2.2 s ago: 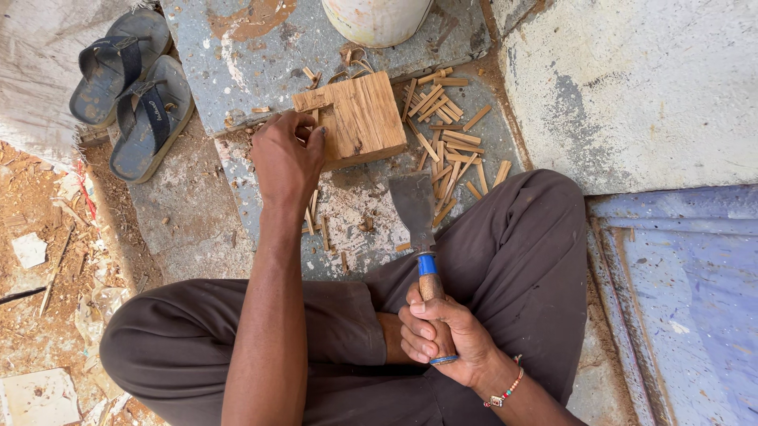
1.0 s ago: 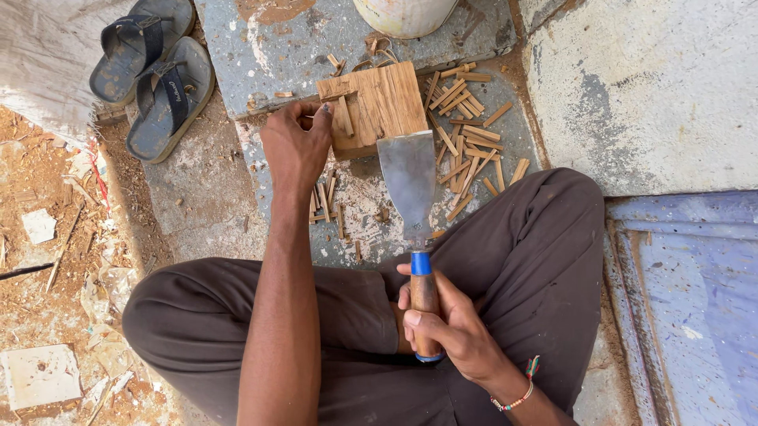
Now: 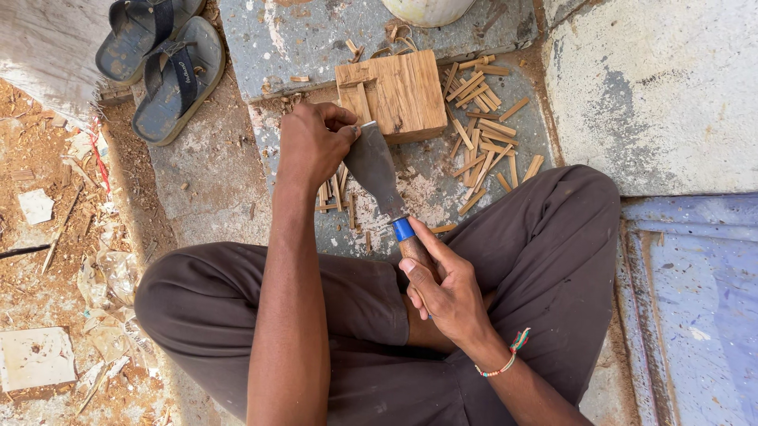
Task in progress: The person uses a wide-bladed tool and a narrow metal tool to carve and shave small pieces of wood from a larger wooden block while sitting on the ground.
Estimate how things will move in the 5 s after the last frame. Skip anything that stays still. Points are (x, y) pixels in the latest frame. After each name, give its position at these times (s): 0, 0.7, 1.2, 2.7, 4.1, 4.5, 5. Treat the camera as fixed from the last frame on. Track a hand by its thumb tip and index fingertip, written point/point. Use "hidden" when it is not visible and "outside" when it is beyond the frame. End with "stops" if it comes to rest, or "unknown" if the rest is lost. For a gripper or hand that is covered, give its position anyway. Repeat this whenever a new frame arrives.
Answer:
wide-bladed scraper with wooden handle and blue collar: (396, 213) (397, 213) (397, 214) (398, 214) (406, 219) (421, 197) (418, 204)
left hand: (351, 130)/(350, 119) (350, 132)/(357, 123) (352, 134)/(359, 122) (350, 133)/(357, 122) (372, 215)/(392, 183) (389, 197)/(404, 164) (383, 203)/(401, 170)
right hand: (403, 264)/(411, 218) (405, 265)/(411, 219) (406, 266)/(412, 221) (408, 262)/(412, 219) (424, 265)/(422, 230) (451, 234)/(442, 203) (444, 241)/(438, 210)

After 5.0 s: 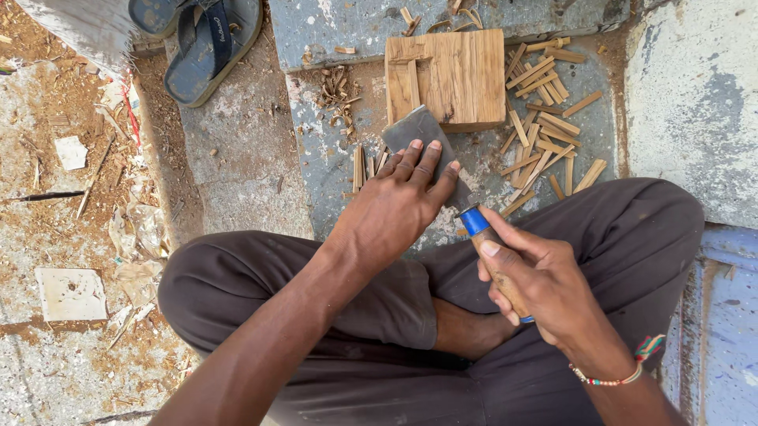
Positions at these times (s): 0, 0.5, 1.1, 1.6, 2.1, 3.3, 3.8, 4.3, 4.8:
wide-bladed scraper with wooden handle and blue collar: (463, 202) (457, 220) (446, 206) (487, 204) (459, 215) (459, 218) (450, 198) (452, 201) (445, 151)
left hand: (424, 197)/(449, 162) (416, 205)/(445, 178) (411, 189)/(444, 162) (443, 200)/(465, 163) (414, 196)/(448, 174) (417, 212)/(448, 174) (434, 212)/(441, 159) (435, 208)/(443, 158) (425, 155)/(433, 106)
right hand: (488, 248)/(483, 210) (479, 264)/(473, 227) (468, 250)/(464, 213) (525, 238)/(507, 210) (485, 263)/(479, 229) (477, 268)/(472, 227) (466, 240)/(460, 209) (471, 240)/(464, 212) (465, 181)/(456, 162)

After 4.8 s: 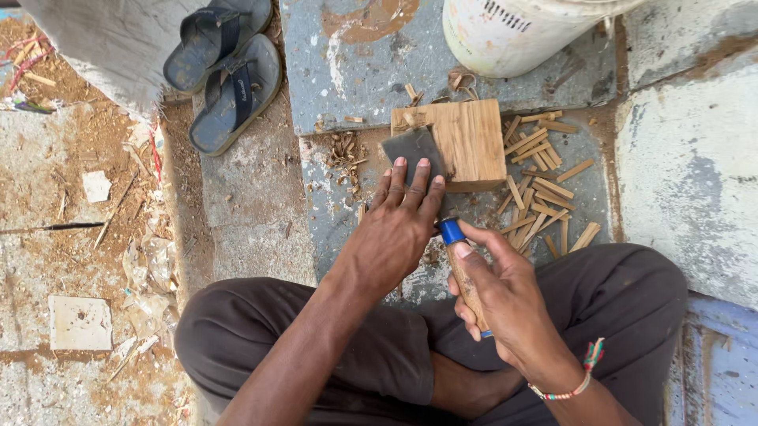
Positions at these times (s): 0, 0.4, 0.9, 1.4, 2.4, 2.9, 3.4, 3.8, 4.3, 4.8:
wide-bladed scraper with wooden handle and blue collar: (444, 217) (499, 265) (481, 266) (467, 268) (497, 280) (493, 271) (495, 275) (496, 279) (498, 275) (501, 274)
small thin wooden strip: (412, 122) (384, 223) (406, 176) (409, 172) (414, 152) (382, 151) (340, 151) (374, 166) (395, 152) (414, 139)
left hand: (426, 218)/(434, 174) (416, 212)/(397, 164) (425, 192)/(422, 175) (393, 157)/(388, 138) (399, 180)/(387, 139) (377, 169)/(343, 130) (348, 165)/(299, 133) (368, 178)/(362, 154) (411, 139)/(407, 130) (416, 150)/(406, 142)
right hand: (462, 249)/(455, 226) (515, 312)/(507, 276) unknown

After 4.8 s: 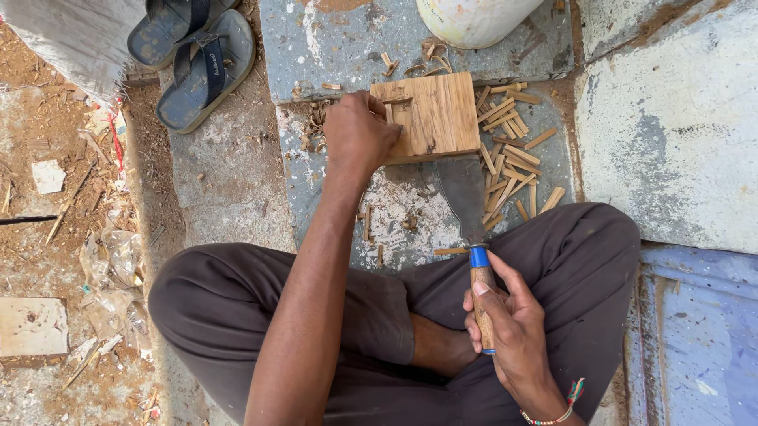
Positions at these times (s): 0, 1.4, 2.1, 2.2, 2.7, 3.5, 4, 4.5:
wide-bladed scraper with wooden handle and blue collar: (475, 239) (422, 229) (422, 224) (423, 223) (438, 220) (445, 216) (443, 215) (439, 213)
left hand: (392, 125)/(382, 117) (396, 235)/(415, 202) (402, 229)/(415, 194) (404, 230)/(416, 193) (427, 224)/(427, 193) (431, 220)/(430, 190) (431, 218)/(429, 191) (425, 213)/(426, 193)
right hand: (476, 287)/(482, 255) (440, 267)/(430, 242) (442, 258)/(429, 239) (442, 257)/(430, 237) (467, 248)/(448, 233) (475, 241)/(457, 226) (472, 242)/(454, 227) (467, 240)/(450, 224)

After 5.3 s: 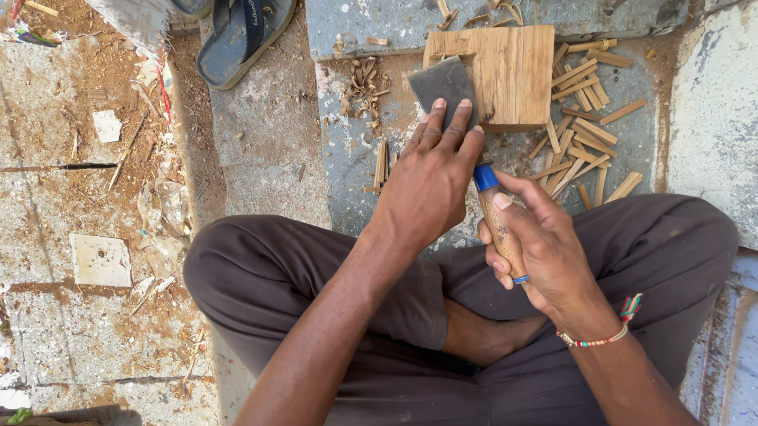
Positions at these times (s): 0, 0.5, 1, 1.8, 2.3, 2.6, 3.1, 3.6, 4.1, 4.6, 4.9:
wide-bladed scraper with wooden handle and blue collar: (477, 161) (515, 216) (522, 247) (467, 198) (468, 173) (470, 163) (486, 241) (510, 232) (473, 210) (467, 202) (469, 199)
small thin wooden strip: (452, 76) (452, 76) (449, 71) (457, 66) (457, 66) (457, 64) (458, 61) (451, 74) stops
left hand: (463, 165)/(473, 131) (448, 121)/(441, 113) (451, 89)/(444, 88) (425, 87)/(404, 124) (445, 105)/(418, 142) (448, 83)/(422, 123) (456, 75)/(439, 79) (453, 89)/(440, 93) (431, 52)/(423, 78) (424, 128)/(400, 133) (441, 143)/(416, 139)
right hand: (501, 198)/(489, 173) (533, 267)/(524, 230) (529, 304)/(531, 262) (484, 249)/(479, 213) (483, 217)/(475, 188) (485, 205)/(477, 176) (504, 296)/(493, 258) (520, 290)/(519, 249) (486, 262)/(480, 226) (484, 252)/(474, 217) (485, 246)/(476, 213)

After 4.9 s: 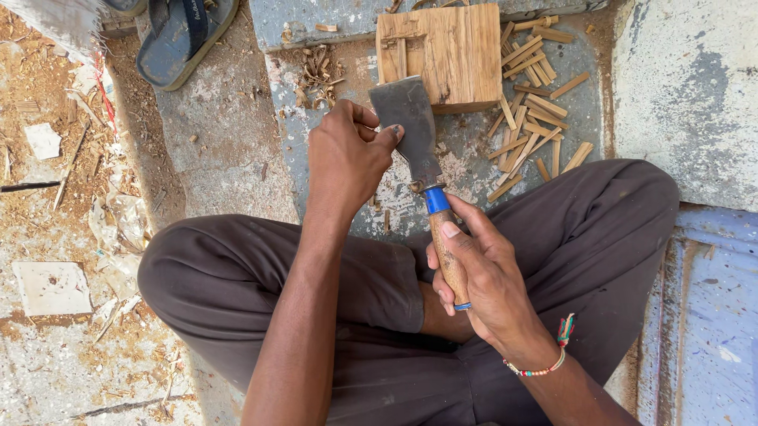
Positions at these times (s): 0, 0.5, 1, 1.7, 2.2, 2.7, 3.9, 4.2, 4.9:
wide-bladed scraper with wooden handle and blue collar: (430, 181) (432, 142) (509, 168) (468, 191) (429, 189) (429, 178) (593, 181) (586, 177) (520, 161)
small thin wooden strip: (403, 58) (403, 56) (403, 53) (404, 62) (404, 62) (404, 62) (393, 49) (396, 32) (463, 277)
left hand: (398, 127)/(373, 126) (395, 87)/(380, 91) (404, 63)/(388, 70) (384, 43)/(392, 77) (382, 60)/(357, 103) (408, 113)/(374, 144) (387, 64)/(386, 55) (385, 57)/(388, 48) (528, 256)/(514, 254)
right hand: (448, 225)/(438, 195) (446, 180)/(436, 156) (501, 237)/(488, 197) (457, 255)/(462, 211) (441, 234)/(434, 205) (437, 218)/(424, 198) (585, 232)/(575, 208) (575, 228)/(572, 200) (503, 209)/(497, 197)

